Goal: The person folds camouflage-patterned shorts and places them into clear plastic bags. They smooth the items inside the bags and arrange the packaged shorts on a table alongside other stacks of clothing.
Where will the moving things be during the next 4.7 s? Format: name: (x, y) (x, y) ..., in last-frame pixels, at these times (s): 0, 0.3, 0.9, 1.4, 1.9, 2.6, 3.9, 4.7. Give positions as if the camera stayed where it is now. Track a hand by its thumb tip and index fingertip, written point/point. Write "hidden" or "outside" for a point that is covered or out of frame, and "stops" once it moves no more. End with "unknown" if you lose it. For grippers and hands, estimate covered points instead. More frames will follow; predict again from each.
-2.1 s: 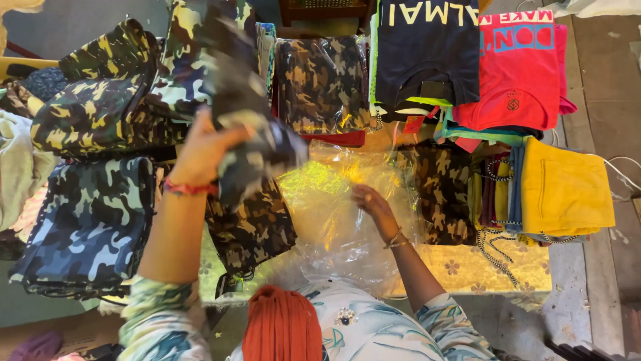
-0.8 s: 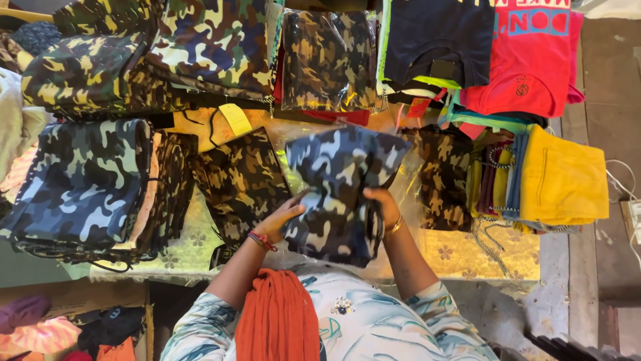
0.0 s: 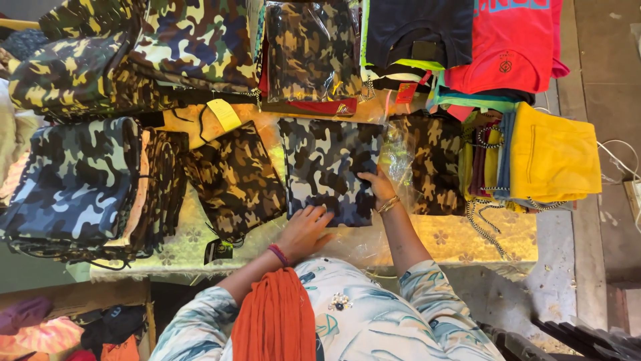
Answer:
blue-grey camouflage shorts: (330, 170) (320, 171) (352, 170) (348, 175) (370, 182) (383, 183) (387, 174) (459, 170)
clear plastic bag: hidden hidden hidden hidden (321, 186) (232, 142) (234, 166) (217, 167)
left hand: (331, 236)/(331, 214) (345, 185)/(315, 163) (322, 172)/(322, 145) (328, 205)/(325, 174) (321, 186)/(313, 170) (276, 121)/(278, 117) (277, 171)/(272, 158) (315, 183)/(314, 176)
right hand: (360, 172)/(361, 161) (363, 159)/(337, 155) (387, 162)/(364, 160) (348, 178)/(376, 153) (370, 185)/(393, 159) (383, 187)/(403, 163) (386, 184)/(406, 148) (459, 182)/(467, 165)

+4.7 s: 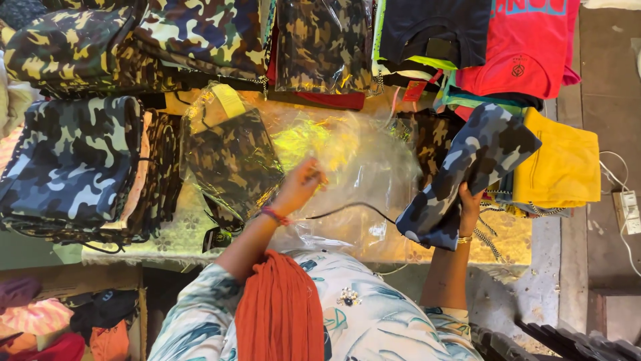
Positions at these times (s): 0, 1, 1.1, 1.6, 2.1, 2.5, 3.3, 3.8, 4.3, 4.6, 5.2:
blue-grey camouflage shorts: (466, 172) (449, 161) (455, 165) (450, 190) (397, 177) (300, 180) (298, 208) (410, 155) (315, 161) (324, 164) (346, 154)
clear plastic bag: (335, 170) (240, 148) (235, 154) (252, 156) (274, 169) (261, 170) (243, 159) (297, 149) (278, 152) (266, 164) (280, 155)
left hand: (322, 176)/(321, 170) (221, 164)/(212, 140) (208, 173)/(187, 147) (303, 196)/(291, 159) (305, 213)/(302, 191) (294, 233)/(294, 230) (283, 119)/(287, 118) (283, 188)/(288, 181) (279, 209)/(284, 203) (268, 230)/(270, 215) (277, 202)/(276, 200)
right hand: (465, 184)/(474, 168) (434, 180)/(477, 151) (439, 183)/(486, 156) (436, 204)/(480, 182) (386, 196)/(413, 164) (316, 182)/(292, 163) (320, 217)/(294, 205) (404, 165)/(432, 149) (328, 168)/(314, 142) (325, 166)/(320, 143) (345, 159)/(352, 130)

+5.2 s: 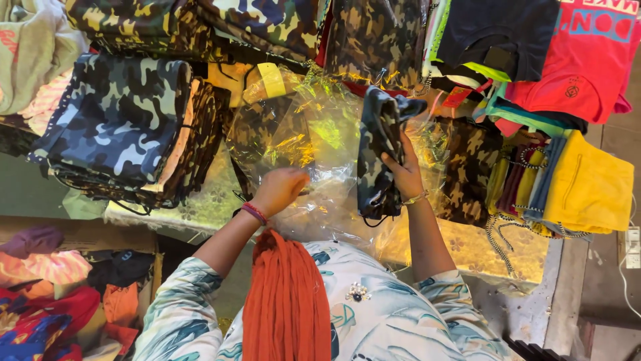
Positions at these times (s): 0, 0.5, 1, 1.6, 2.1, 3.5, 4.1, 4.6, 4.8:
blue-grey camouflage shorts: (383, 152) (403, 155) (375, 154) (288, 173) (301, 176) (356, 186) (394, 156) (416, 147) (359, 160)
clear plastic bag: (316, 140) (329, 140) (266, 123) (268, 149) (266, 152) (325, 133) (401, 125) (418, 136) (349, 137)
left hand: (304, 187)/(303, 185) (313, 183)/(314, 171) (241, 163)/(233, 159) (228, 168)/(210, 163) (231, 178)/(239, 152) (350, 179)/(368, 162) (357, 206)/(378, 181) (346, 192)/(350, 171) (320, 176)/(344, 188)
right hand: (381, 157)/(393, 129) (402, 164)/(421, 138) (377, 167)/(389, 138) (308, 184)/(291, 159) (315, 186)/(302, 159) (357, 181)/(356, 151) (399, 159)/(416, 142) (409, 164)/(424, 143) (364, 172)/(379, 143)

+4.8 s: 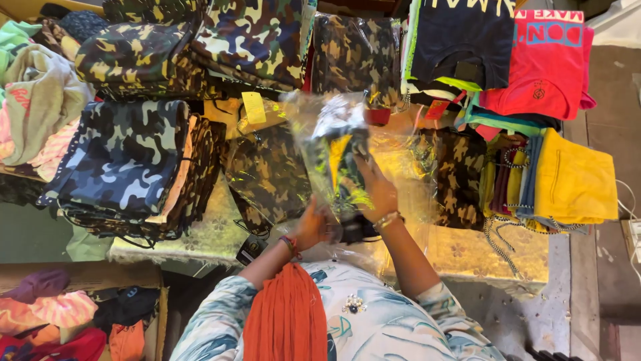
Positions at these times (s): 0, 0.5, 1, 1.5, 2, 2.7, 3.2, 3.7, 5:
blue-grey camouflage shorts: (346, 175) (340, 181) (318, 160) (302, 176) (300, 176) (279, 184) (343, 182) (344, 184) (347, 176)
clear plastic bag: (333, 155) (328, 166) (308, 144) (292, 160) (288, 162) (275, 170) (335, 165) (336, 164) (340, 159)
left hand: (312, 196)/(336, 205) (314, 193)/(343, 203) (287, 197)/(306, 183) (259, 205)/(264, 202) (245, 183)/(277, 182) (277, 189)/(279, 176) (304, 182)/(332, 181) (323, 210)/(319, 209) (332, 168)/(335, 153)
right hand: (350, 186)/(360, 157) (335, 208)/(328, 188) (306, 190)/(296, 163) (296, 193)/(292, 176) (280, 192)/(286, 180) (283, 193)/(286, 157) (340, 181)/(347, 159) (333, 169)/(354, 137) (367, 194)/(375, 171)

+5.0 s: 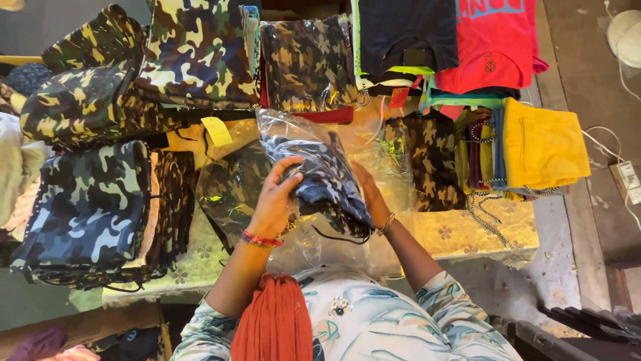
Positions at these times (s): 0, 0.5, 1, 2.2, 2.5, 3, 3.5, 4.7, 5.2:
blue-grey camouflage shorts: (320, 180) (331, 199) (333, 159) (321, 177) (324, 178) (320, 173) (320, 180) (316, 185) (324, 184)
clear plastic bag: (311, 165) (329, 201) (330, 167) (319, 174) (322, 174) (318, 170) (319, 177) (316, 185) (324, 184)
left hand: (301, 178)/(302, 162) (295, 207)/(285, 166) (305, 172)/(302, 161) (315, 188)/(312, 161) (301, 157)/(307, 148) (326, 172)/(327, 147) (325, 251)/(338, 227) (304, 240)/(303, 243) (328, 246)/(341, 233)
right hand: (346, 193)/(349, 170) (365, 215)/(360, 181) (373, 173)/(370, 145) (339, 184)/(336, 164) (346, 183)/(350, 164) (360, 188)/(376, 168) (370, 181)/(379, 180) (378, 201)/(382, 201) (380, 197)/(382, 195)

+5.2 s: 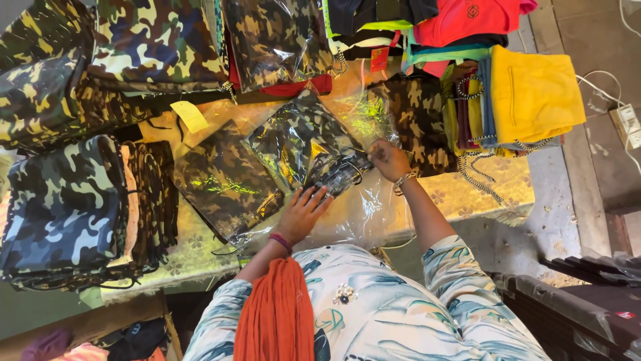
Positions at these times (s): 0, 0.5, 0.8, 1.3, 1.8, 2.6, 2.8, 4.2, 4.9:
blue-grey camouflage shorts: (309, 148) (320, 142) (310, 144) (297, 150) (257, 5) (268, 19) (276, 33) stops
clear plastic bag: (309, 148) (320, 144) (310, 142) (297, 147) (257, 5) (268, 19) (276, 33) stops
clear plastic bag: (226, 178) (226, 178) (226, 178) (226, 178) (226, 178) (226, 178) (226, 178) (236, 169) (295, 154)
clear plastic bag: (361, 186) (361, 186) (361, 186) (361, 186) (361, 186) (361, 186) (361, 186) (361, 186) (395, 85)
left hand: (319, 211)/(330, 196) (289, 152)/(285, 130) (250, 109)/(252, 91) (281, 130)/(273, 114) outside (266, 12)/outside (268, 58)/(258, 37) (269, 210)/(238, 181) (316, 180)/(320, 163)
right hand: (369, 158)/(371, 155) (360, 164)/(357, 139) (358, 103)/(355, 103) (350, 126)/(353, 118) (345, 141)/(348, 122) (344, 142)/(346, 121) (344, 142)/(345, 123) (332, 179)/(332, 154) (434, 114)/(438, 119)

